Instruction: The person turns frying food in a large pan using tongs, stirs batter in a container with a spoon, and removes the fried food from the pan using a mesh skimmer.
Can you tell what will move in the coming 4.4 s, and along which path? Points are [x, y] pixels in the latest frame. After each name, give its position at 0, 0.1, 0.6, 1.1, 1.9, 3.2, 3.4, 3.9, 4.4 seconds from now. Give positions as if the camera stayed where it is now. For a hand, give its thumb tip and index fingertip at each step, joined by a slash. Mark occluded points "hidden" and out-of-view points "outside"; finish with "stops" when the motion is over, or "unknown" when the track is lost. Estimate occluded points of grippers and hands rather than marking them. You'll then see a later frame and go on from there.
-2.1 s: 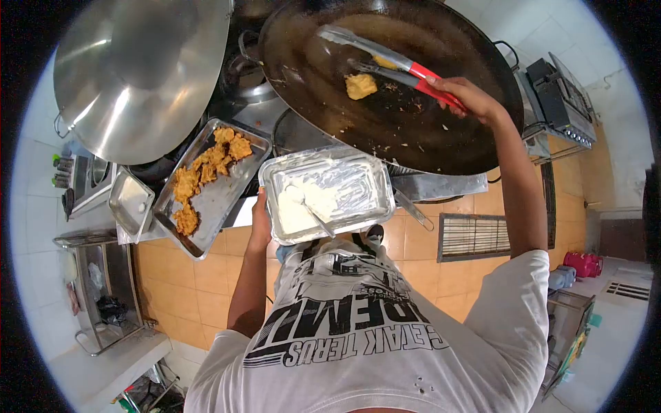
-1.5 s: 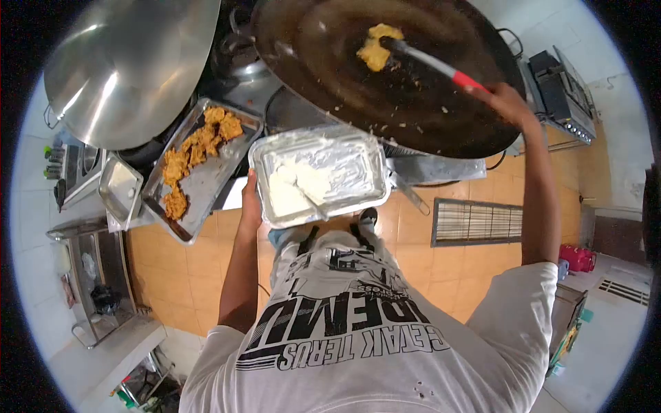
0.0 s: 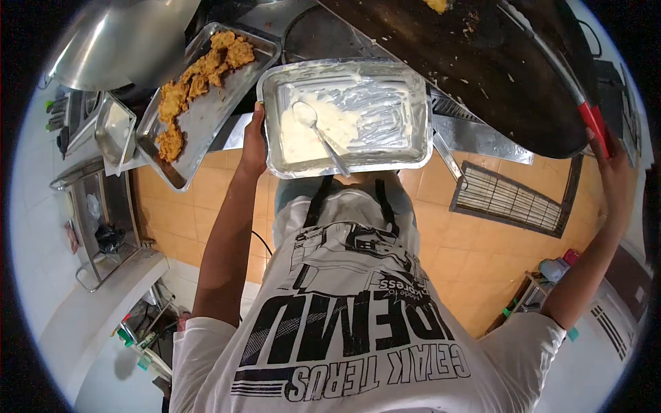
red-handled metal tongs: [566, 81] [567, 78] [570, 77] [600, 93] [605, 232] [509, 147] [510, 148] [535, 162] [535, 162]
metal batter tray: [345, 117] [345, 117] [347, 117] [347, 115] [347, 120] [321, 137] [312, 138] [306, 145] [304, 143]
left hand: [258, 106]/[278, 100] [258, 107]/[278, 100] [258, 106]/[282, 100] [262, 110]/[281, 102] [258, 106]/[284, 107] [228, 165]/[245, 150] [220, 168]/[235, 151] [217, 179]/[233, 164] [218, 190]/[231, 173]
right hand: [590, 132]/[600, 125] [590, 130]/[601, 123] [594, 125]/[606, 114] [606, 139]/[619, 118] [583, 261]/[584, 258] [507, 167]/[525, 158] [506, 166]/[526, 158] [405, 215]/[401, 204] [414, 185]/[404, 192]

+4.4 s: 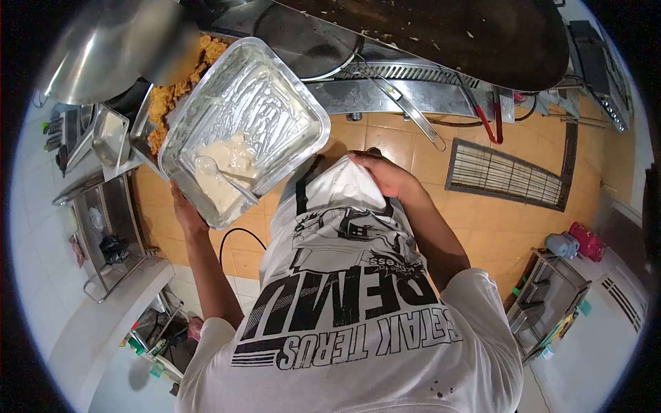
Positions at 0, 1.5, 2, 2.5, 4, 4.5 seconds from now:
metal batter tray: [245, 132] [241, 134] [237, 132] [238, 132] [236, 146] [235, 140]
mesh skimmer: [310, 43] [323, 32] [368, 51] [397, 81] outside outside
left hand: [172, 184]/[185, 169] [167, 186]/[185, 171] [160, 189]/[176, 170] [159, 188]/[176, 168] [157, 183]/[184, 166] [161, 174]/[185, 158]
right hand: [350, 155]/[342, 164] [425, 117]/[433, 92] [459, 149]/[463, 144] [473, 205]/[477, 197] unknown

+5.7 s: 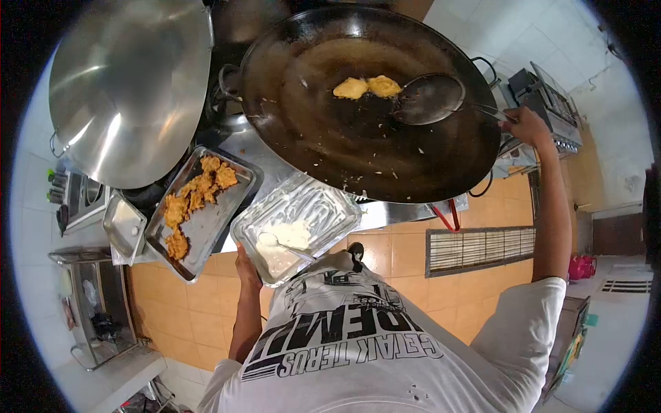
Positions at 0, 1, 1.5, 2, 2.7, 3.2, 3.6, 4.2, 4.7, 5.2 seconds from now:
mesh skimmer: [428, 99] [386, 70] [410, 102] [382, 91] [412, 131] [371, 94] [373, 84] [363, 72] [402, 80] [410, 68]
golden fritter: [350, 89] [350, 89] [350, 89] [328, 102] [360, 111] [334, 70] [336, 57] [338, 61] [380, 75] [388, 68]
golden fritter: [384, 87] [336, 77] [342, 80] [342, 80] [342, 80] [353, 65] [360, 50] [362, 47] [433, 63] [450, 64]
right hand: [501, 124]/[507, 117] [479, 91]/[483, 82] [493, 127]/[496, 112] [480, 121]/[481, 109] [509, 149]/[513, 149] [443, 147]/[446, 140] [442, 136]/[443, 128] [433, 127]/[439, 121] [472, 169]/[478, 157] [452, 183]/[463, 172]

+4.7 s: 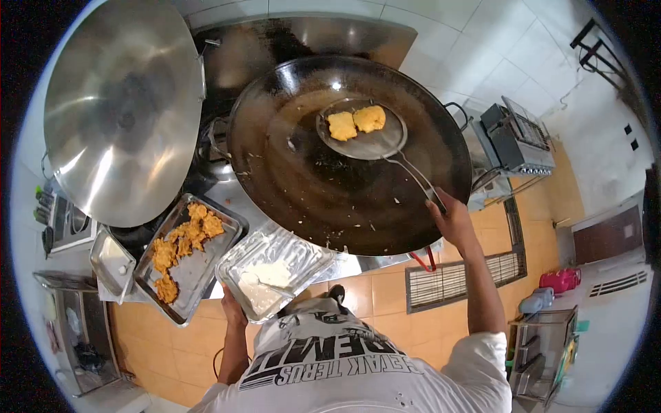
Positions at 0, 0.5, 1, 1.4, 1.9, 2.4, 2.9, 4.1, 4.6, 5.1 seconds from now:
mesh skimmer: [362, 129] [366, 118] [387, 130] [397, 136] [400, 146] [362, 149] [346, 136] [322, 159] [337, 146] [338, 149]
golden fritter: [342, 126] [348, 120] [367, 132] [376, 134] [372, 140] [339, 135] [326, 128] [312, 142] [327, 129] [326, 128]
golden fritter: [370, 119] [383, 118] [424, 147] [430, 161] [435, 174] [380, 162] [335, 164] [284, 220] [331, 184] [346, 171]
left hand: [222, 286]/[238, 280] [223, 280]/[237, 276] [223, 277]/[233, 270] [223, 274]/[235, 268] [223, 276]/[236, 267] [222, 276]/[238, 269] [219, 273]/[236, 269] [229, 273]/[243, 278] [224, 270]/[243, 274] [223, 272]/[240, 275]
right hand: [430, 203]/[437, 191] [411, 218]/[422, 207] [417, 221]/[423, 218] [411, 234]/[412, 229] [403, 277]/[400, 261] [381, 269]/[374, 259] [371, 255]/[364, 246] [355, 248]/[350, 248] [360, 244]/[354, 243] [356, 251]/[350, 254]

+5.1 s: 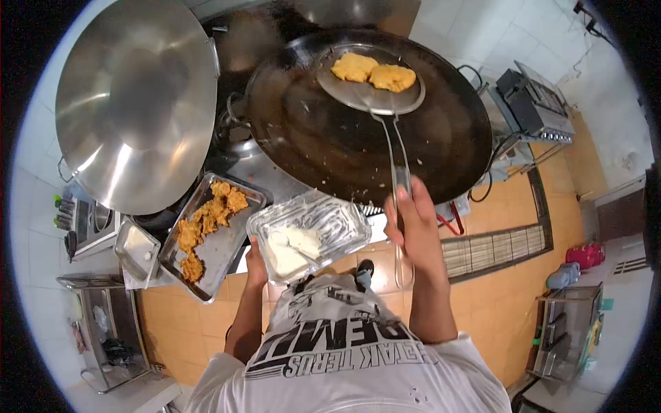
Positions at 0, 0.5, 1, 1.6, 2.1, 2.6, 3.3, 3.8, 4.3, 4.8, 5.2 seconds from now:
mesh skimmer: [372, 80] [372, 77] [356, 72] [356, 56] [357, 62] [371, 64] [382, 62] [373, 69] [367, 71] [374, 66] [376, 61]
golden fritter: [354, 68] [356, 72] [340, 67] [337, 50] [340, 57] [354, 61] [369, 62] [358, 70] [351, 71] [362, 65] [371, 60]
golden fritter: [393, 77] [394, 80] [377, 74] [378, 58] [378, 66] [392, 66] [411, 62] [398, 72] [394, 72] [405, 69] [421, 68]
right hand: [402, 186]/[394, 191] [397, 176]/[391, 178] [391, 171]/[383, 179] [393, 163]/[387, 164] [394, 148]/[388, 150] [405, 155]/[398, 156] [405, 167]/[399, 169] [407, 167]/[399, 162] [405, 171]/[395, 166] [411, 166]/[402, 168] [406, 173]/[396, 171]

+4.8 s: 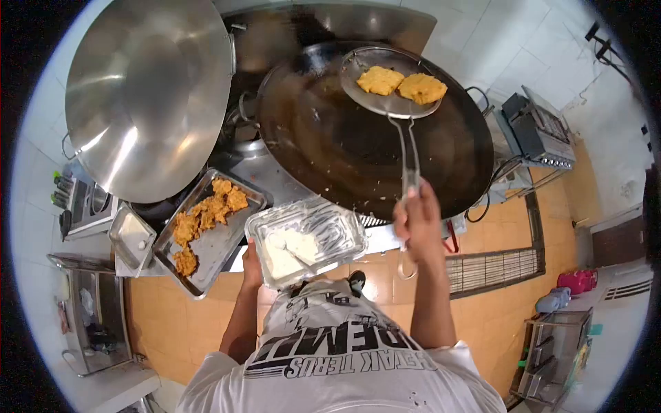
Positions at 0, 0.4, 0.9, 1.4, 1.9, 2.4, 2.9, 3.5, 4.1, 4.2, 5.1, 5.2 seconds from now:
mesh skimmer: [393, 83] [395, 78] [390, 108] [399, 100] [396, 94] [400, 90] [422, 100] [403, 115] [398, 113] [398, 116] [381, 115] [379, 114]
golden fritter: [380, 81] [389, 76] [384, 108] [384, 93] [377, 81] [381, 78] [404, 89] [384, 100] [379, 99] [379, 102] hidden hidden
golden fritter: [422, 89] [438, 90] [425, 112] [421, 103] [410, 98] [414, 96] [437, 106] [419, 121] [414, 116] [414, 118] hidden hidden
right hand: [417, 187]/[409, 187] [412, 192]/[402, 189] [412, 202]/[405, 206] [423, 194]/[414, 192] [423, 193]/[416, 191] [430, 192]/[420, 188] [446, 207]/[437, 200] [421, 218]/[413, 214] [428, 219]/[419, 211] [425, 218]/[415, 209] [413, 215]/[406, 212] [410, 215]/[402, 213]

